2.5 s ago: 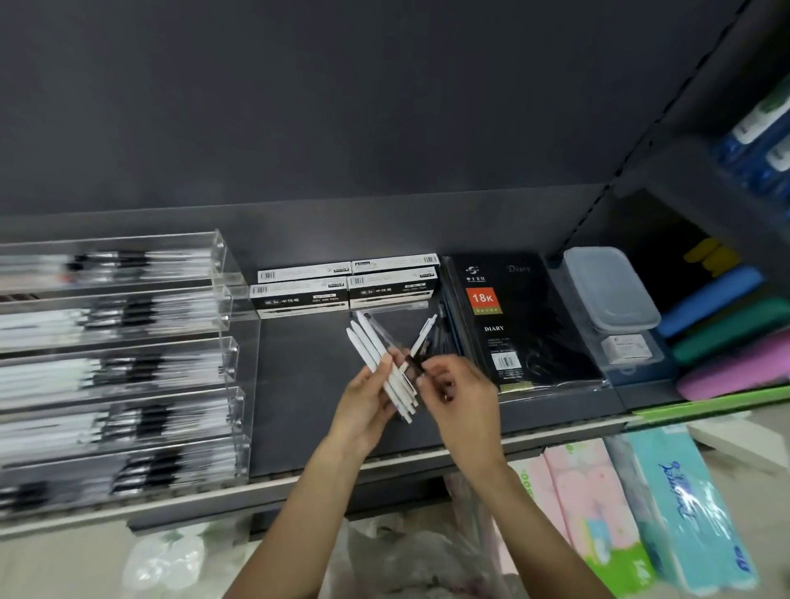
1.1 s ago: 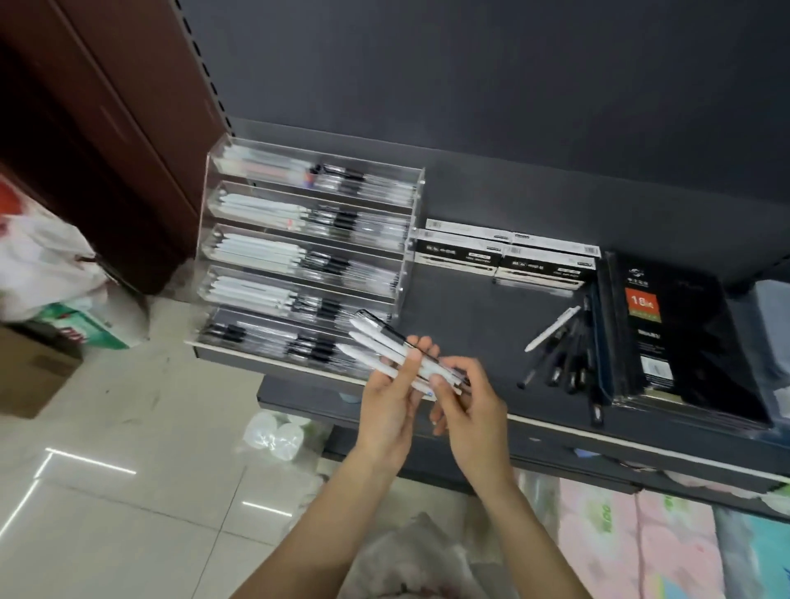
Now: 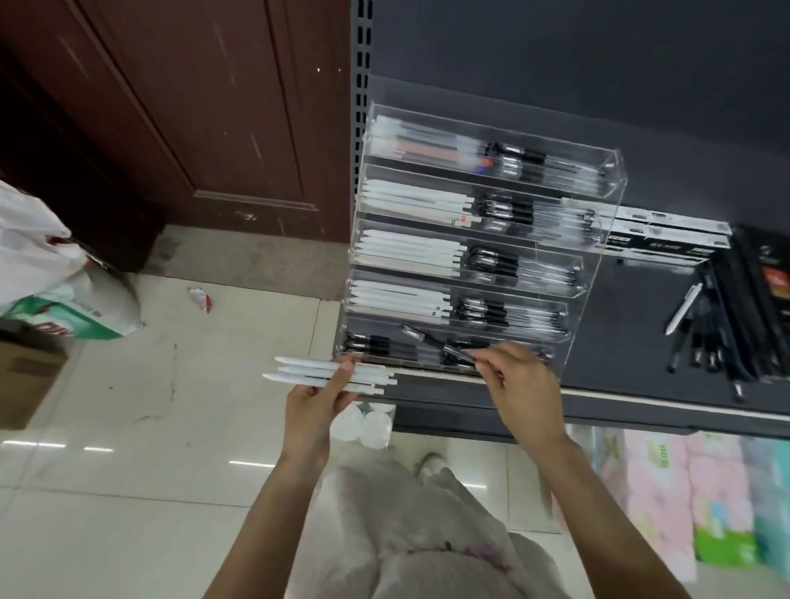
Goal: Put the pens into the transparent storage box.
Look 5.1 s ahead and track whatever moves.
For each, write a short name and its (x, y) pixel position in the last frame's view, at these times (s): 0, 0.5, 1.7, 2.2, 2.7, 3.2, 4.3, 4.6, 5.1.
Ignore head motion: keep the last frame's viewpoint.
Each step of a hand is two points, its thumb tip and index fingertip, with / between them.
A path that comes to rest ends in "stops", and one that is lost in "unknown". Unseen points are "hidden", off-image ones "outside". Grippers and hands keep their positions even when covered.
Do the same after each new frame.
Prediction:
bunch of white pens: (331, 375) (330, 389) (355, 371) (368, 339) (367, 319) (376, 290) (403, 249) stops
black gel pen: (442, 346) (387, 338) hidden hidden hidden hidden hidden hidden hidden
left hand: (349, 365)/(354, 358) (348, 379)/(351, 373) (378, 357)/(377, 345) (394, 324)/(396, 314) (394, 297)/(385, 295) (406, 267)/(404, 269) (356, 263)/(355, 231) (440, 275)/(445, 264) (678, 327)/(676, 297)
right hand: (480, 367)/(472, 355) (442, 365)/(425, 359) (426, 311)/(421, 301) (419, 348)/(409, 340) (455, 237)/(452, 240) (429, 295)/(421, 281) (442, 246)/(443, 246) (529, 303)/(519, 288) (714, 398)/(722, 375)

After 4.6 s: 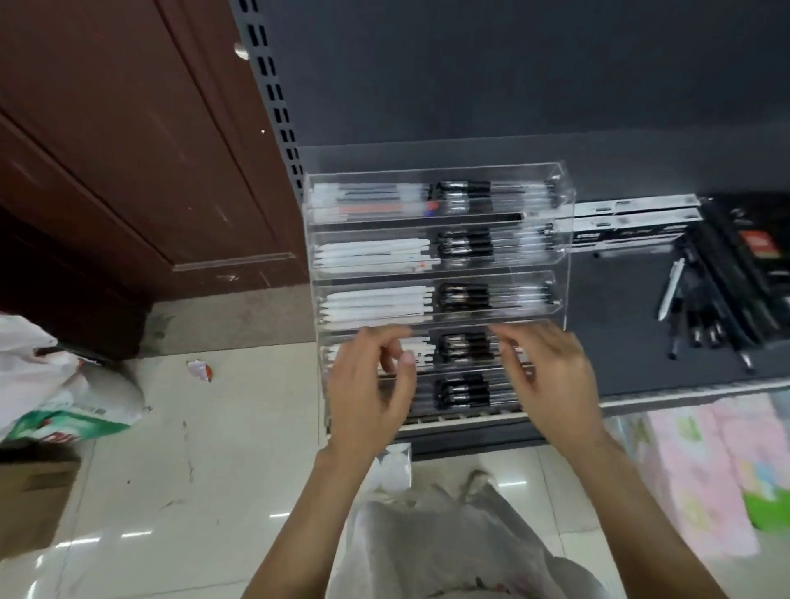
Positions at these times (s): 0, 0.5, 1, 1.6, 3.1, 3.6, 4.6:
bunch of black and clear pens: (695, 315) (695, 315) (695, 315) (678, 287) (702, 304) (702, 311) (672, 358)
white pen: (670, 289) (670, 289) (670, 289) (674, 274) (691, 283) (700, 293) (683, 341)
frosted translucent pen: hidden hidden hidden hidden (787, 198) (732, 306) (702, 354)
left hand: (406, 344)/(410, 329) (671, 323)/(661, 291) (685, 285)/(641, 244) (664, 299)/(652, 284) (725, 284)/(720, 258) (732, 301)/(733, 279) (708, 356)/(707, 341)
right hand: (508, 342)/(495, 326) (728, 383)/(730, 357) (688, 369)/(700, 334) (708, 340)/(717, 306) outside (745, 263)/(740, 237) outside

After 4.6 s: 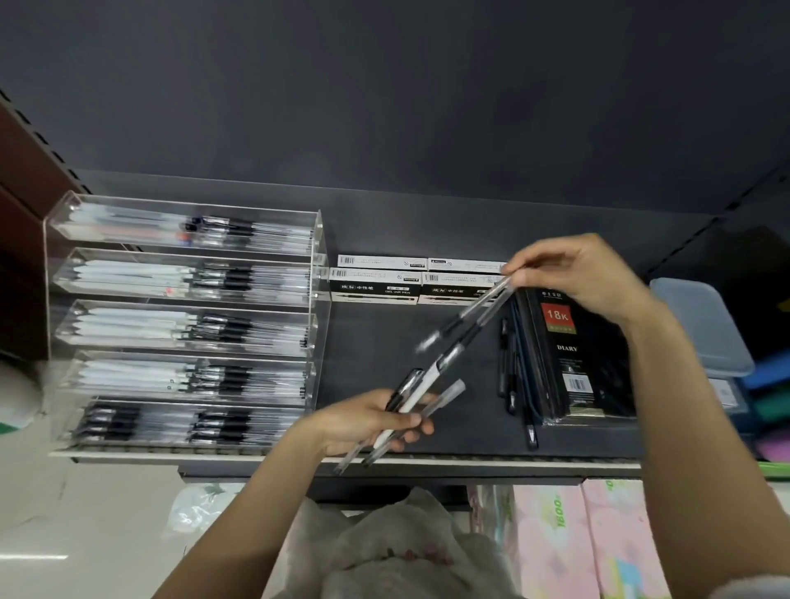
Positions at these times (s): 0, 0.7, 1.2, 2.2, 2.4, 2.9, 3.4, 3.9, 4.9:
bunch of black and clear pens: (395, 414) (400, 325) (404, 375) (399, 360) (403, 359) (322, 373) (169, 425) outside (11, 437)
white pen: (413, 398) (393, 309) (407, 351) (435, 343) (420, 354) (329, 363) (193, 418) (116, 415) (103, 376)
frosted translucent pen: (426, 414) (402, 319) (413, 370) hidden hidden hidden hidden hidden (20, 439)
left hand: (423, 416)/(441, 401) (409, 301)/(433, 309) (425, 353)/(445, 360) (411, 316)/(433, 320) (426, 322)/(440, 324) (337, 343)/(343, 327) (166, 396)/(175, 378) outside (23, 404)/(39, 380)
right hand: (510, 283)/(505, 272) (425, 365)/(432, 360) (423, 297)/(420, 285) (432, 377)/(433, 371) (426, 384)/(423, 379) (364, 397)/(372, 396) (225, 430)/(225, 422) (144, 414)/(148, 413) (107, 382)/(107, 374)

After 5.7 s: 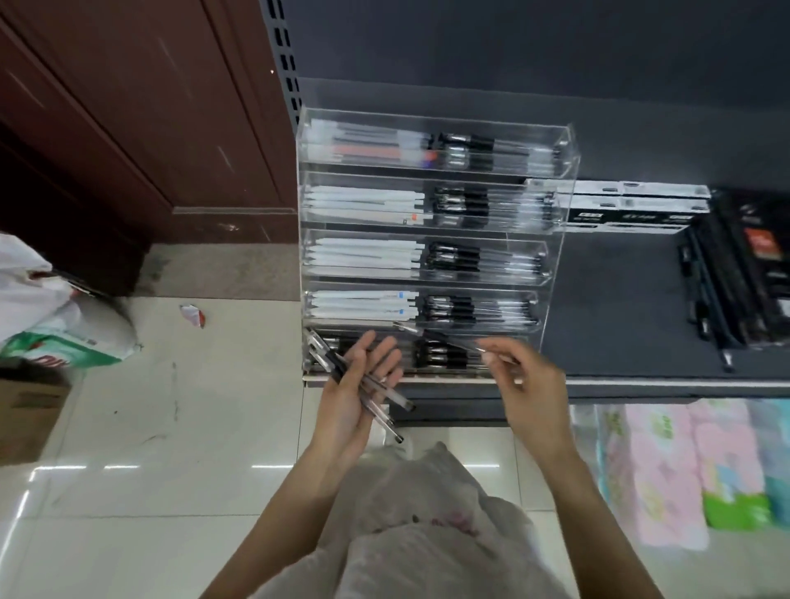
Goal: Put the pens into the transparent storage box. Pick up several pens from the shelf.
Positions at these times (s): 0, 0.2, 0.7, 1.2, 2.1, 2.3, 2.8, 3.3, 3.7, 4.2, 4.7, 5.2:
bunch of black and clear pens: (355, 384) (304, 383) (286, 396) (305, 370) (289, 393) (295, 392) (301, 367) (365, 349) stops
frosted translucent pen: (370, 380) (323, 389) (305, 396) (317, 367) (298, 388) (304, 388) (302, 380) (299, 372) (302, 372) (369, 307) (376, 131) (371, 136)
left hand: (363, 348)/(379, 333) (310, 351)/(319, 344) (287, 365)/(292, 357) (313, 333)/(319, 329) (293, 367)/(299, 357) (299, 363)/(304, 355) (315, 337)/(322, 349) (290, 354)/(305, 340) (288, 355)/(303, 336) (350, 293)/(361, 289) (308, 144)/(293, 108) (312, 145)/(315, 106)
right hand: (484, 355)/(476, 346) (490, 352)/(480, 341) (397, 364)/(380, 358) (349, 404)/(369, 384) (403, 354)/(407, 356) (402, 360)/(402, 362) (356, 386)/(362, 376) (415, 350)/(415, 351) (419, 365)/(396, 347) (410, 321)/(407, 311) (425, 123)/(419, 116) (428, 134)/(411, 124)

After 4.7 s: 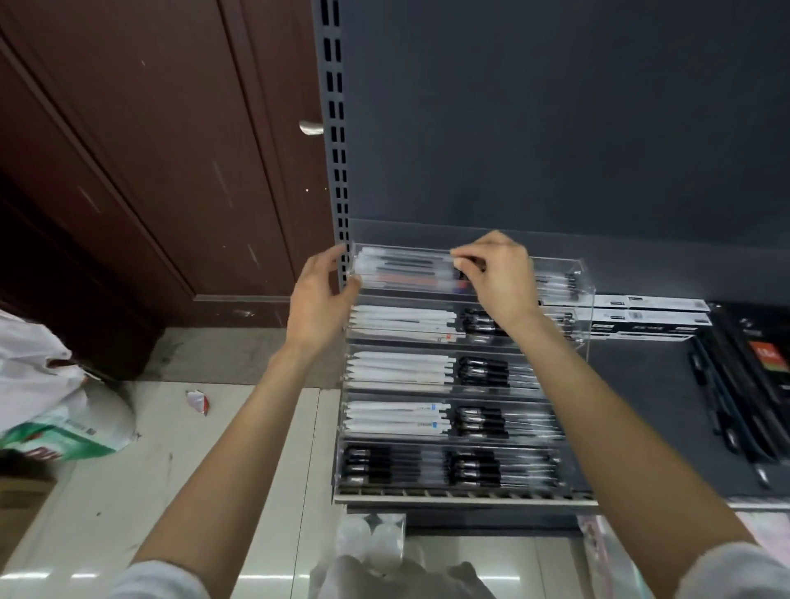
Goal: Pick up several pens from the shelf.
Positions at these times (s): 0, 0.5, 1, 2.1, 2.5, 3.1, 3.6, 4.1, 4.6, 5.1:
bunch of black gel pens: (718, 408) (718, 408) (718, 408) (718, 408) (712, 396) (682, 383) (719, 435) (690, 445) (698, 414) (673, 396)
left hand: (357, 273)/(344, 243) (360, 275)/(364, 243) (356, 275)/(366, 261) (683, 429)/(680, 403) (725, 418)/(699, 377) (669, 396)/(656, 397) (733, 442)/(745, 430) (707, 449)/(727, 442) (686, 476)/(695, 468) (682, 409)/(686, 390)
right hand: (458, 258)/(453, 251) (460, 265)/(445, 257) (469, 269)/(444, 269) (731, 482)/(732, 455) (710, 472)/(706, 442) (709, 460)/(707, 433) (743, 395)/(729, 373) (697, 401)/(686, 377) (734, 353)/(730, 348) (719, 430)/(729, 423)

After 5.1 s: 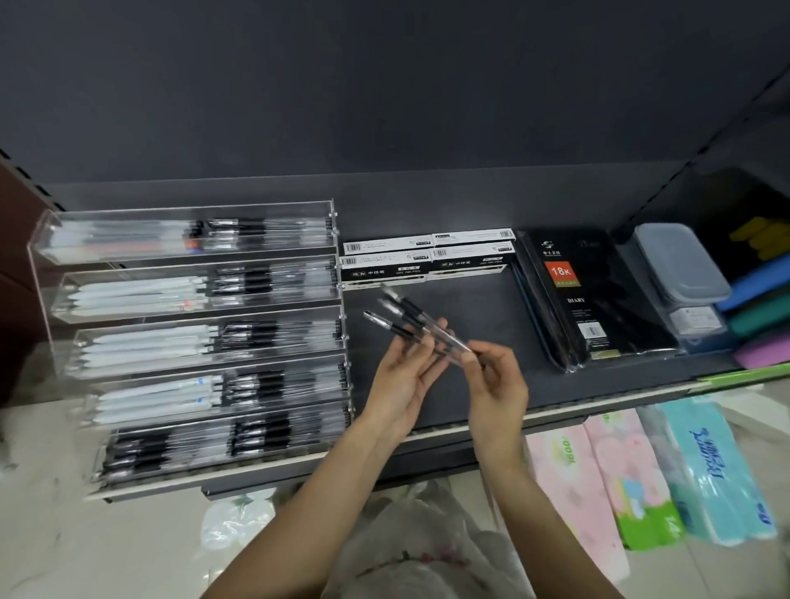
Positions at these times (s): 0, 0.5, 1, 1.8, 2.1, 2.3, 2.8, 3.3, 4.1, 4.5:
bunch of black gel pens: (422, 329) (347, 404) (193, 552) (68, 525) (82, 516) (111, 508) (173, 501) (183, 503) (156, 447) (157, 447)
left hand: (432, 339)/(437, 320) (352, 390)/(365, 381) (203, 532)/(217, 509) (65, 505)/(91, 487) (75, 496)/(107, 481) (134, 482)/(157, 470) (166, 475)/(190, 471) (173, 477)/(197, 471) (123, 486)/(134, 469) (127, 480)/(143, 471)
right hand: (465, 354)/(468, 346) (408, 412)/(407, 407) (267, 511)/(261, 510) (222, 446)/(204, 440) (191, 453)/(164, 450) (177, 501)/(173, 485) (335, 421)/(319, 414) (330, 433)/(310, 417) (214, 438)/(214, 435) (227, 441)/(202, 438)

